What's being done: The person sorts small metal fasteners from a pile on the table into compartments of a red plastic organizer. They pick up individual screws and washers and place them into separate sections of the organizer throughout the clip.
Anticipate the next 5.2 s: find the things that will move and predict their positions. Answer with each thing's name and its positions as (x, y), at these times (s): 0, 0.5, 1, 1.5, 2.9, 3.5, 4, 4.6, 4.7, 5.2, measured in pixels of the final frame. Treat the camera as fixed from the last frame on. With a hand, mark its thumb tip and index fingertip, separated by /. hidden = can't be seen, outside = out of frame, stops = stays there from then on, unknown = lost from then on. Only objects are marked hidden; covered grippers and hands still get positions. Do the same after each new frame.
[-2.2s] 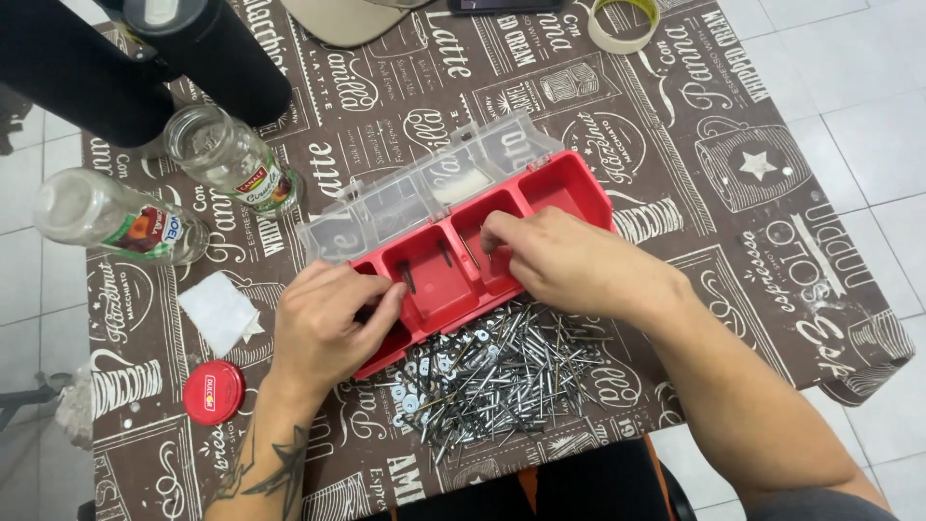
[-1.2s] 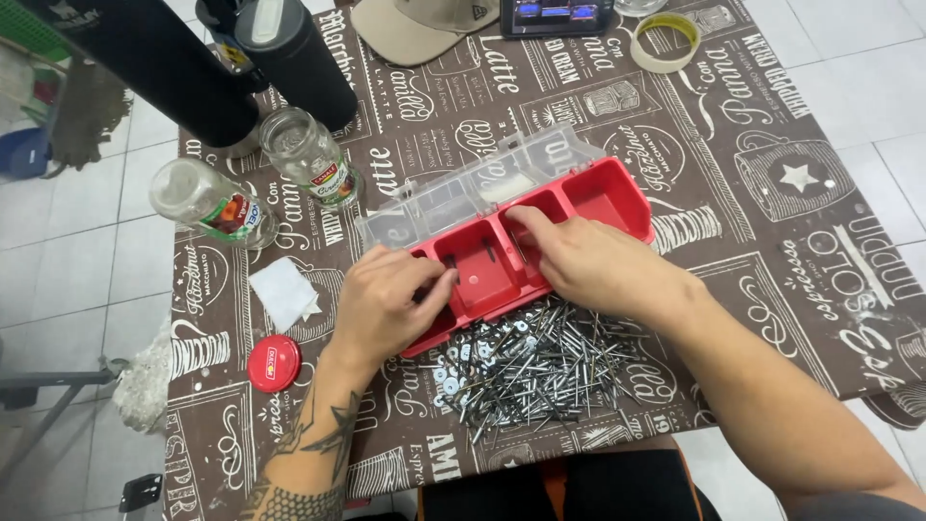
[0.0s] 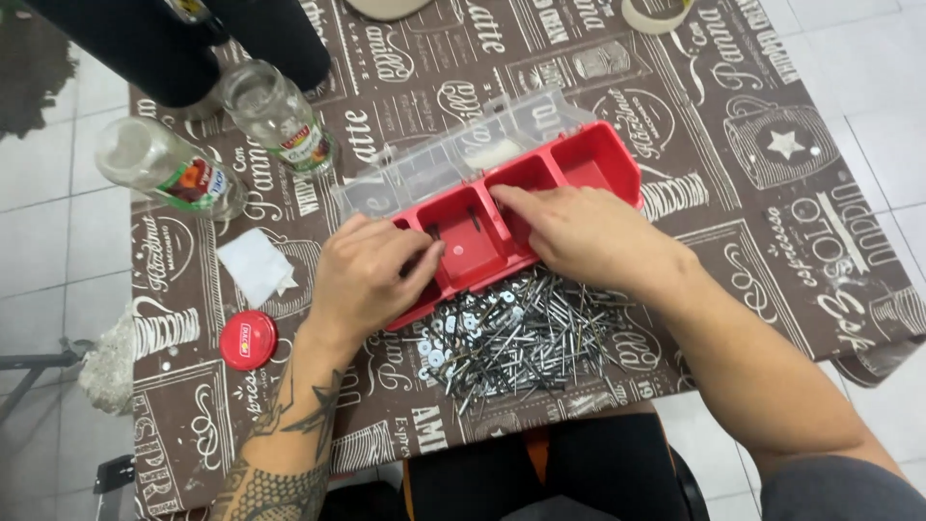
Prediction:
thin metal nail: hidden hidden hidden (522, 193) (521, 206) (518, 210) (509, 216) hidden hidden hidden
right hand: (545, 229)/(498, 200) (599, 289)/(586, 273) (597, 325)/(617, 330) (536, 205)/(558, 196) (551, 199)/(556, 198) (561, 229)/(526, 191) (526, 213)/(498, 169) (546, 228)/(525, 221) (542, 231)/(520, 222) (534, 225)/(516, 211)

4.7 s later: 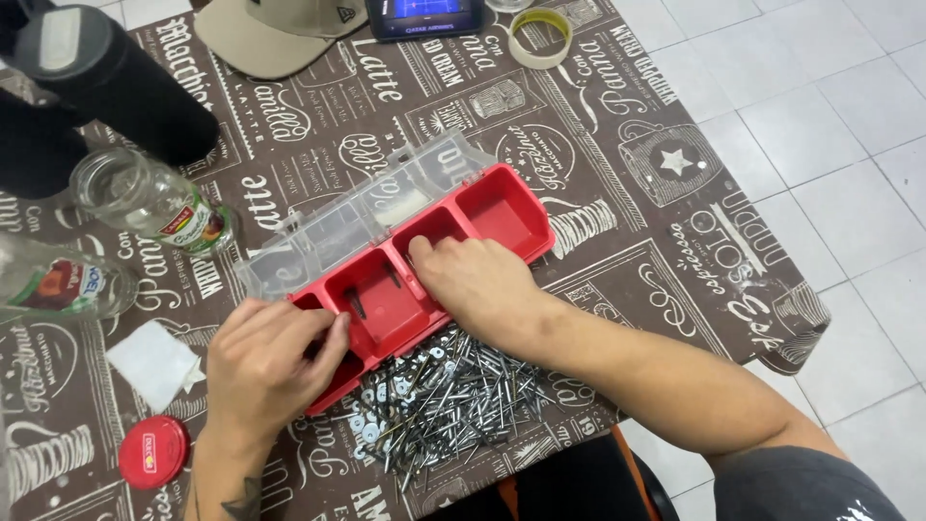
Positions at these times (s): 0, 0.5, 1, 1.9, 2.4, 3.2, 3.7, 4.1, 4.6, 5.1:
thin metal nail: hidden hidden hidden hidden (444, 259) hidden hidden hidden (423, 256) (423, 253)
right hand: (461, 276)/(438, 269) (448, 274)/(429, 262) (449, 269)/(429, 256) (441, 265)/(406, 246) (460, 255)/(461, 252) (453, 275)/(436, 255) (448, 265)/(433, 255) (452, 270)/(448, 270) (437, 263)/(453, 264) (451, 265)/(452, 271)

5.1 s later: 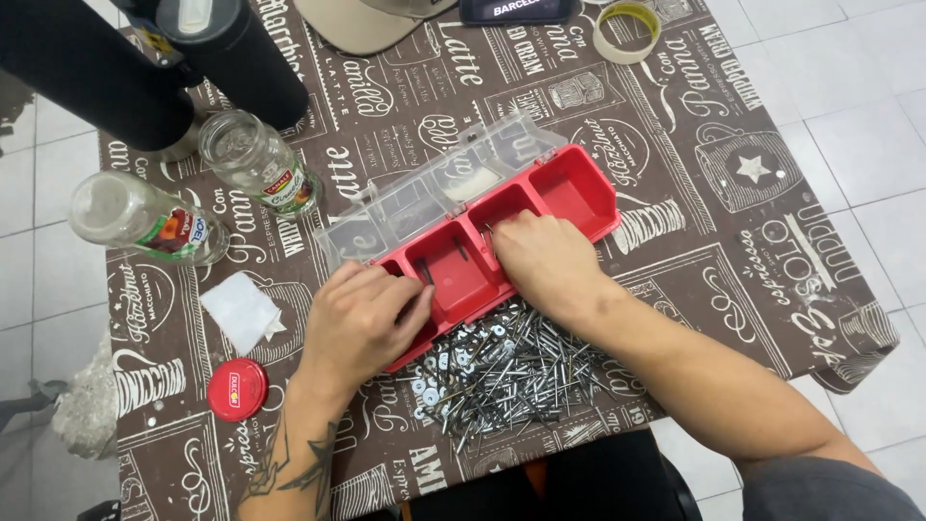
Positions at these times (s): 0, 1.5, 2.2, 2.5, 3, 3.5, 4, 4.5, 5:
thin metal nail: (491, 237) hidden hidden (499, 252) (508, 248) (501, 242) (503, 243) (505, 244) hidden
left hand: (426, 288)/(416, 300) (408, 263)/(399, 246) (411, 267)/(406, 247) stops
right hand: (516, 251)/(516, 257) (542, 255)/(516, 242) (521, 257)/(488, 225) (517, 253)/(513, 253) (538, 267)/(499, 234) (538, 267)/(490, 216) (544, 270)/(490, 210) (539, 263)/(492, 200) (536, 267)/(490, 208)

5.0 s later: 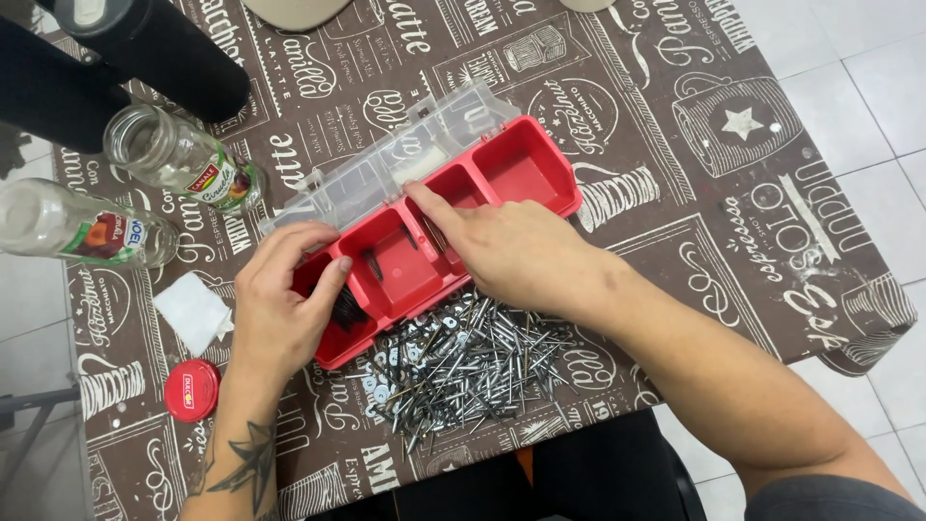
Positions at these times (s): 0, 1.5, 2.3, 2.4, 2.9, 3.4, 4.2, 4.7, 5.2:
thin metal nail: hidden hidden hidden hidden hidden hidden hidden (417, 321) (352, 310)
left hand: (345, 256)/(337, 237) (348, 261)/(345, 238) (387, 311)/(353, 235) (382, 322)/(351, 237) (381, 315)/(351, 237) (385, 311)/(352, 239) (375, 278)/(375, 270) (368, 306)/(375, 298) (343, 299)/(346, 296)
right hand: (474, 253)/(420, 190) (469, 249)/(414, 187) (439, 244)/(401, 219) (440, 237)/(407, 220) (440, 321)/(434, 323) (443, 334)/(450, 335) (461, 326)/(474, 331) (439, 328)/(440, 325) (384, 327)/(370, 321)

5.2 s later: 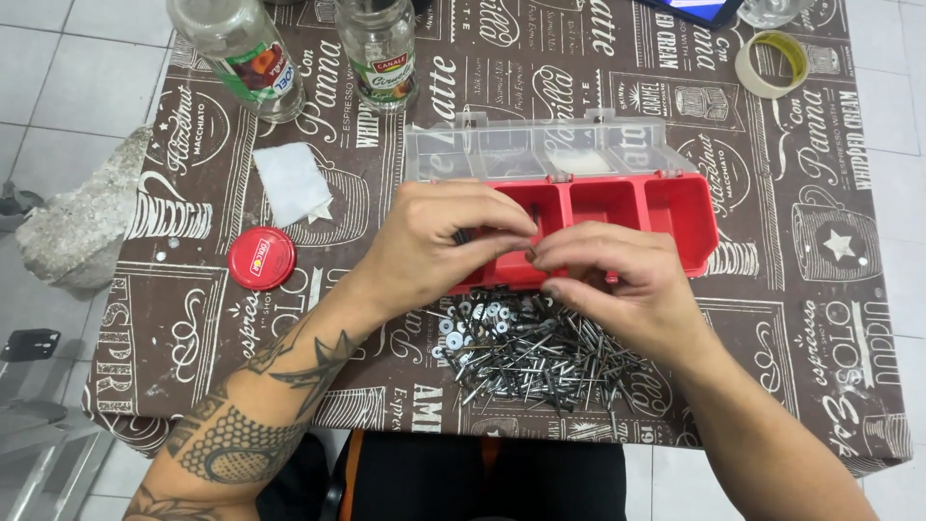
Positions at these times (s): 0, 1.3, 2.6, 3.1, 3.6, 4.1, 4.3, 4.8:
thin metal nail: (531, 253) hidden (606, 232) stops
left hand: (529, 239)/(542, 238) (514, 219)/(516, 210) (510, 227)/(513, 218) (507, 229)/(512, 217) (507, 221)/(507, 210) (508, 221)/(508, 212) (508, 225)/(508, 214) (515, 229)/(507, 225)
right hand: (540, 281)/(534, 270) (599, 264)/(588, 181) (624, 261)/(607, 173) (624, 264)/(607, 172) (604, 263)/(583, 176) (592, 253)/(581, 176) (596, 251)/(582, 178) (604, 255)/(596, 218)

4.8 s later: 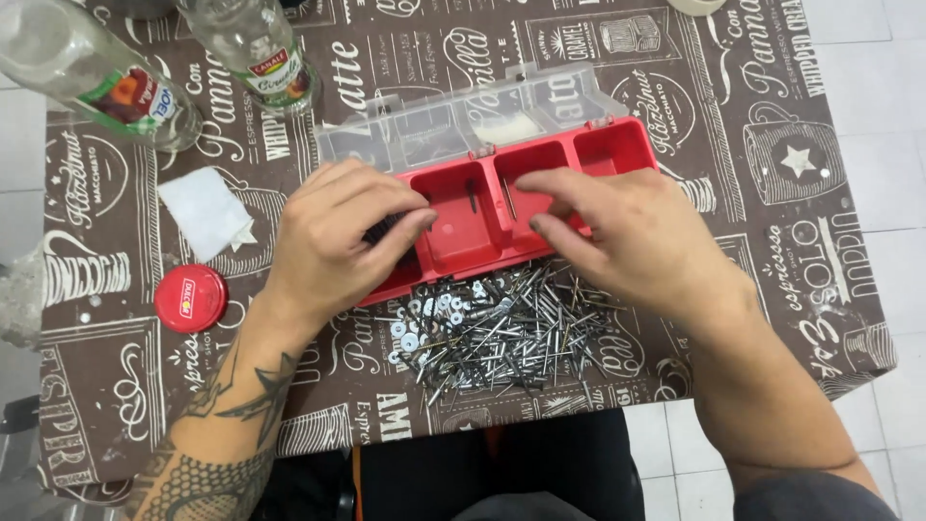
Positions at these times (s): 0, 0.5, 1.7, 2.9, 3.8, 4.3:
slim metal screw: hidden hidden (481, 257) (472, 247) (596, 164) hidden
left hand: (436, 216)/(427, 213) (459, 237)/(431, 229) (471, 274)/(478, 276) (465, 258)/(462, 249) (439, 223)/(435, 227) (437, 221)/(433, 222)
right hand: (536, 225)/(520, 187) (511, 325)/(494, 311) (480, 261)/(475, 237) (491, 254)/(479, 230) (615, 169)/(620, 161) (591, 178)/(589, 164)

